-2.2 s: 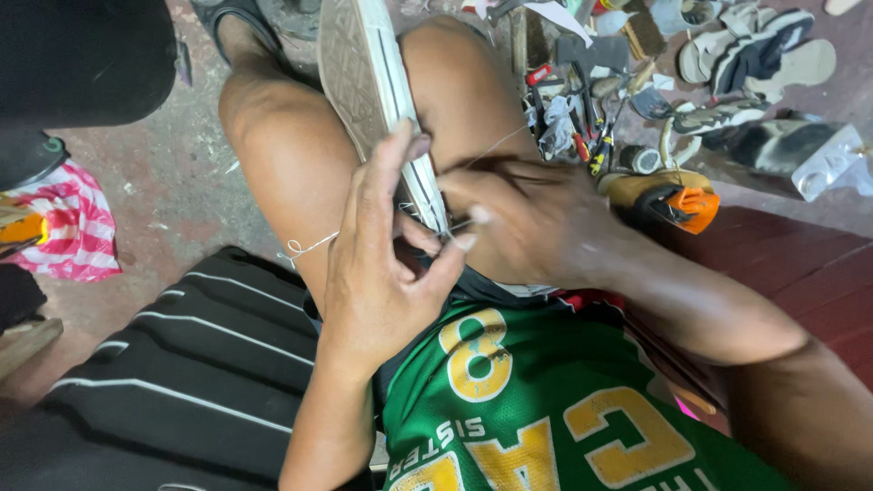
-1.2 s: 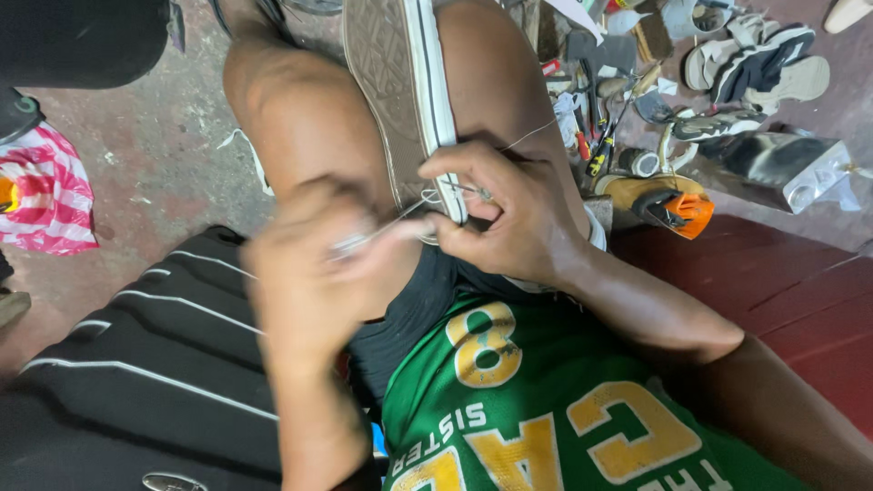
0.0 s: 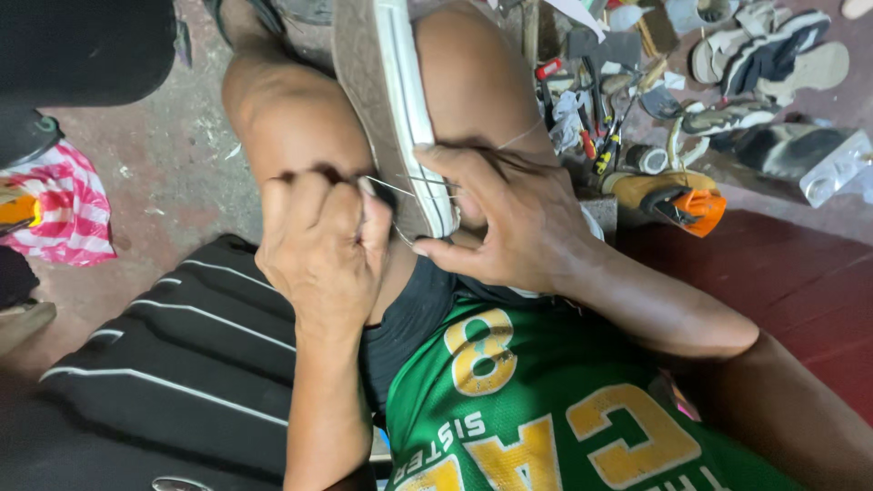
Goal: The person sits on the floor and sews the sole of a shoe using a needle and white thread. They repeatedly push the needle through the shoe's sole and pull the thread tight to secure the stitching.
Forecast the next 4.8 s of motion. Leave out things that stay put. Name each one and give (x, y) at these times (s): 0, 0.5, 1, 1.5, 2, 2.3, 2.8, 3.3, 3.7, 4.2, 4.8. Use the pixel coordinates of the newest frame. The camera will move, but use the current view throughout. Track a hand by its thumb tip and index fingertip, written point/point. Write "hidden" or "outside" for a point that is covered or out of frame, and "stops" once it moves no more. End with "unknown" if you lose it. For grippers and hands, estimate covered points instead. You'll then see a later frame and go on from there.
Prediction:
white sneaker with brown sole: (390, 106) (393, 104) (405, 102) (397, 101) (398, 91) (397, 90) (386, 95) (391, 101) (384, 112) stops
sewing awl with yellowish handle: (443, 184) (480, 153) (524, 116) (492, 157) (465, 192) (467, 189) (464, 190) (473, 185) (476, 185) (451, 186) (451, 181)
white thread: (391, 187) (482, 182) (473, 191) (370, 194) (406, 189) (408, 188) (411, 193) (408, 198) (402, 205) (382, 228) (414, 194)
left hand: (373, 190)/(359, 206) (419, 209)/(381, 191) (432, 216)/(378, 215) (322, 204)/(280, 186) (438, 221)/(392, 163) (441, 221)/(393, 163) (442, 217)/(396, 166) (443, 212)/(398, 162) (437, 216)/(395, 168) (308, 228)/(327, 224) (397, 198)/(391, 181)
right hand: (425, 252)/(427, 147) (510, 185)/(522, 190) (486, 148)/(494, 176) (583, 130)/(556, 133) (497, 202)/(463, 181) (503, 202)/(464, 178) (503, 210)/(467, 182) (478, 187)/(460, 177) (452, 192)/(463, 186) (466, 187)/(458, 179) (464, 186)/(454, 174)

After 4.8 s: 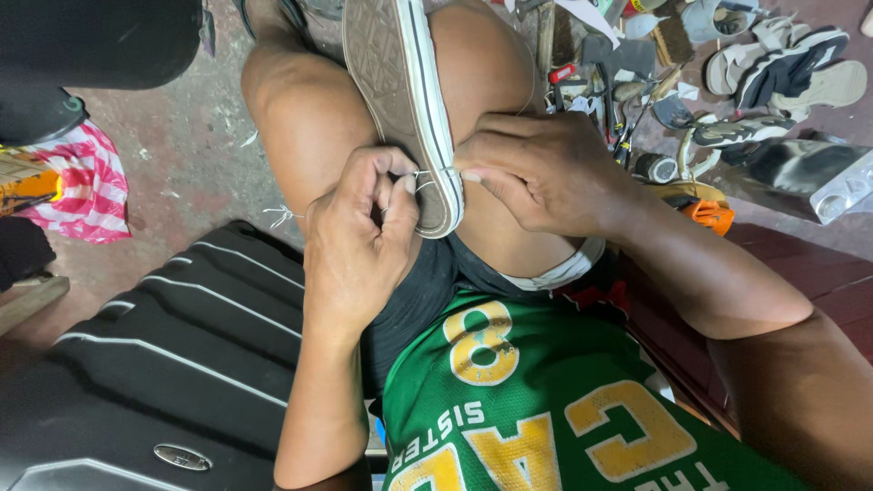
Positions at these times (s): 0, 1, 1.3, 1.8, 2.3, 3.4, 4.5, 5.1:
white sneaker with brown sole: (402, 102) (401, 91) (410, 85) (413, 67) (404, 70) (413, 64) (394, 102) (397, 96)
sewing awl with yellowish handle: (458, 170) (470, 174) (552, 119) (497, 182) (521, 200) (560, 139) (456, 186) (462, 186)
white thread: (421, 180) (420, 176) (493, 143) (479, 175) (470, 189) (491, 156) (405, 184) (373, 189)
left hand: (406, 183)/(401, 166) (469, 206)/(401, 130) (472, 199)/(406, 123) (468, 166)/(463, 147) (410, 187)/(408, 109) (482, 213)/(408, 67) (403, 201)/(370, 190) (309, 195)/(267, 176)
right hand: (471, 175)/(461, 164) (466, 186)/(536, 169) (526, 137)/(595, 138) (496, 212)/(543, 177) (502, 217)/(499, 202) (581, 166)/(570, 155) (423, 218)/(415, 159) (420, 218)/(415, 134)

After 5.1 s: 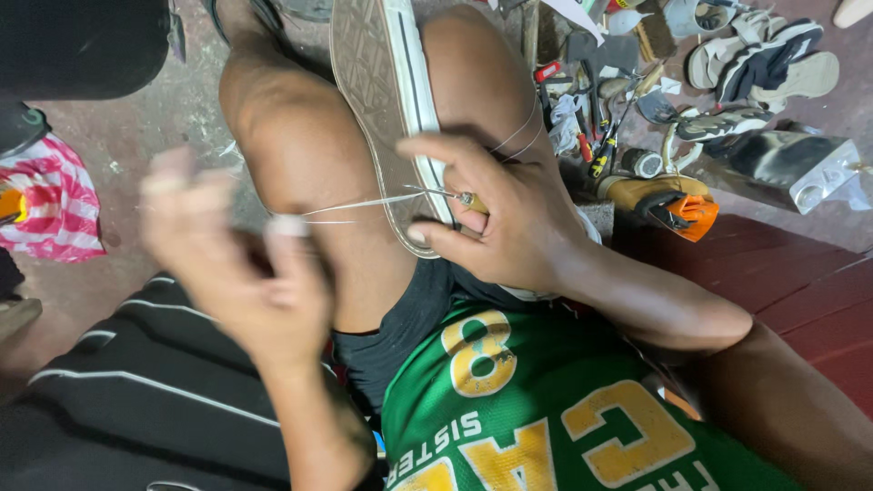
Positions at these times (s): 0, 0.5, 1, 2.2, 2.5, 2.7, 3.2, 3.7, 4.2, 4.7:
white sneaker with brown sole: (390, 109) (399, 104) (394, 111) (415, 104) (412, 108) (407, 108) (420, 98) (412, 95) stops
sewing awl with yellowish handle: (461, 198) (468, 186) hidden hidden (501, 119) (530, 154) (484, 197) (471, 191) (472, 181) (518, 166)
white thread: (368, 203) (449, 189) (481, 135) (532, 61) (430, 202) (371, 194) (358, 90) (356, 90) (351, 90) (343, 95)
left hand: (302, 213)/(257, 197) (415, 200)/(382, 218) (406, 199)/(378, 225) (437, 211)/(383, 204) (430, 211)/(376, 212) (276, 165)/(261, 172) (468, 232)/(412, 207) (470, 234)/(411, 205) (452, 222)/(405, 167) (453, 213)/(407, 166)
right hand: (419, 232)/(411, 147) (439, 248)/(455, 141) (539, 176)/(570, 57) (513, 153)/(514, 184) (476, 143)/(484, 172) (513, 130)/(511, 162) (523, 195)/(493, 175) (504, 202)/(467, 178) (516, 220)/(469, 171) (489, 171)/(481, 161)

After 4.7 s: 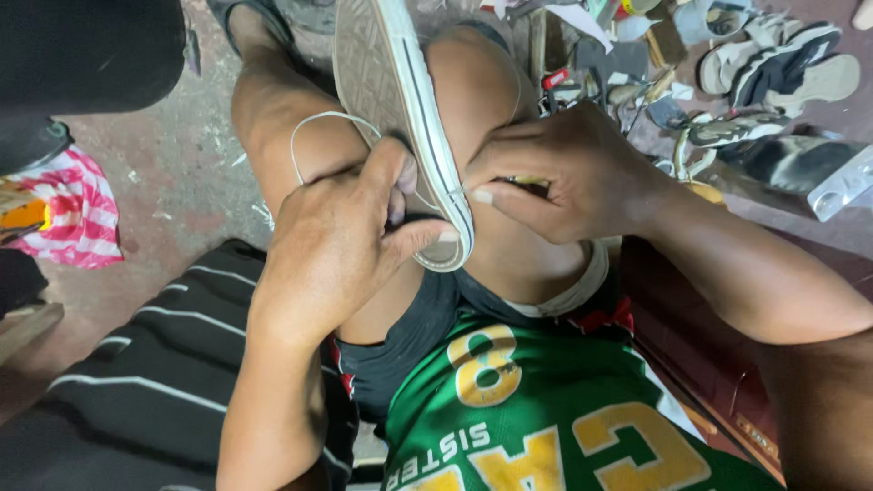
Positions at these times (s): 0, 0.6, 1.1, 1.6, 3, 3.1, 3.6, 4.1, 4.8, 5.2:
white sneaker with brown sole: (401, 120) (395, 132) (403, 131) (451, 112) (399, 132) (395, 131) (395, 132) (405, 114) (420, 102) (400, 102)
sewing awl with yellowish handle: (510, 181) (486, 189) (515, 172) (551, 168) (458, 196) (452, 198) (466, 200) (533, 189) (493, 187) (481, 209)
white thread: (334, 115) (329, 126) (360, 156) (395, 219) (422, 208) (420, 207) (439, 209) (484, 181) (441, 196) (463, 208)
left hand: (445, 228)/(399, 182) (436, 233)/(394, 191) (325, 230)/(277, 181) (299, 228)/(259, 201) (403, 213)/(389, 188) (402, 212)/(380, 172) (422, 223)/(385, 170) (475, 222)/(411, 169) (407, 216)/(385, 172) (486, 228)/(431, 119)
right hand: (481, 187)/(473, 176) (451, 200)/(471, 193) (483, 182)/(491, 174) (537, 171)/(551, 167) (481, 202)/(476, 190) (481, 206)/(472, 190) (473, 210)/(528, 187) (534, 196)/(607, 186) (494, 205)/(497, 180) (468, 221)/(467, 207)

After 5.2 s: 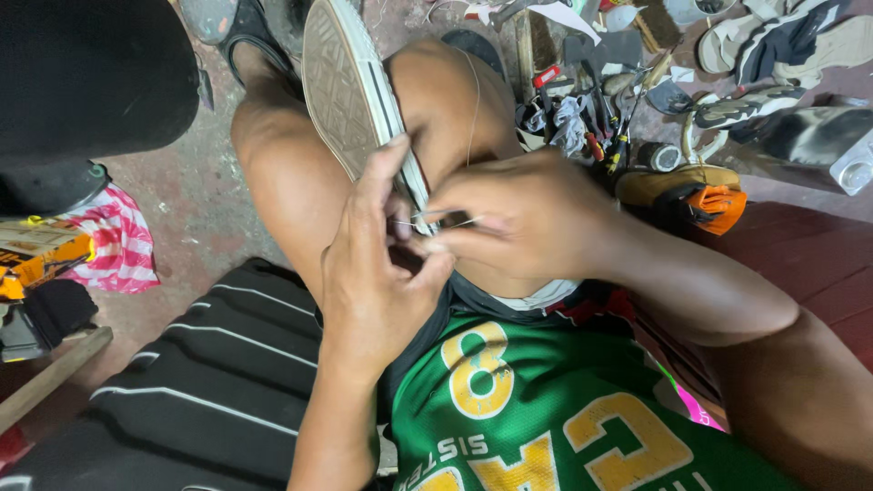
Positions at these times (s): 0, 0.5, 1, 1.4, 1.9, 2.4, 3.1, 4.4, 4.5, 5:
white sneaker with brown sole: (362, 123) (357, 125) (354, 133) (364, 155) (360, 155) (359, 154) (364, 150) (375, 143) (374, 144) (384, 143)
sewing awl with yellowish handle: (453, 220) (451, 229) (449, 237) (460, 225) (450, 218) (438, 224) (451, 221) (508, 221) (511, 216) (525, 195)
white thread: (434, 220) (472, 178) (409, 216) (405, 225) (386, 226) (384, 228) (380, 220) (282, 188) (282, 189) (349, 224)
left hand: (461, 237)/(389, 138) (463, 249)/(366, 144) (429, 252)/(366, 161) (375, 234)/(356, 209) (373, 233)/(355, 220) (373, 247)/(348, 235) (373, 245)/(347, 210) (409, 232)/(364, 229) (413, 234)/(363, 236) (247, 225)/(249, 235)
right hand: (441, 232)/(438, 218) (807, 60)/(814, 43) (471, 212)/(446, 182) (421, 267)/(416, 198) (408, 251)/(405, 188) (405, 254)/(397, 202) (431, 273)/(431, 153) (487, 177)/(492, 205) (454, 189)/(465, 211) (528, 158)/(502, 184)

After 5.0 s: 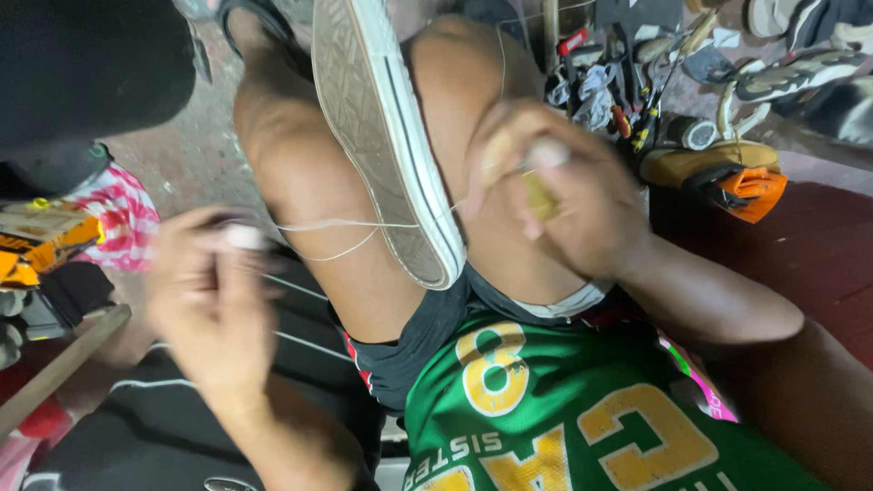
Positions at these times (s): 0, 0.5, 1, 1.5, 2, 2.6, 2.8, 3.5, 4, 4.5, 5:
white sneaker with brown sole: (382, 136) (375, 126) (372, 120) (368, 128) (368, 138) (365, 153) (365, 153) (373, 147) (374, 153) (370, 148) (372, 134)
sewing awl with yellowish handle: (537, 191) (446, 205) (446, 204) (451, 197) (487, 186) (475, 196) (461, 199) (442, 196) (440, 202) (499, 169) (522, 188)
white thread: (348, 224) (396, 209) (397, 208) (398, 208) (392, 215) (385, 240) (334, 267) (405, 215) (413, 217) (453, 191) (481, 195)
left hand: (243, 225)/(247, 234) (424, 232)/(379, 189) (430, 232)/(380, 187) (434, 229)/(383, 186) (427, 234)/(384, 184) (389, 257)/(350, 243) (250, 300)/(268, 294) (383, 219)/(366, 199) (392, 221)/(368, 187) (452, 222)/(367, 178) (473, 213)/(455, 193)
right hand: (541, 150)/(512, 178) (487, 219)/(449, 193) (492, 214)/(445, 193) (484, 209)/(451, 191) (456, 204)/(458, 195) (449, 206)/(449, 200) (450, 208)/(444, 198) (452, 207)/(455, 196) (439, 218)/(487, 190) (486, 182)/(568, 163) (501, 209)/(593, 182)

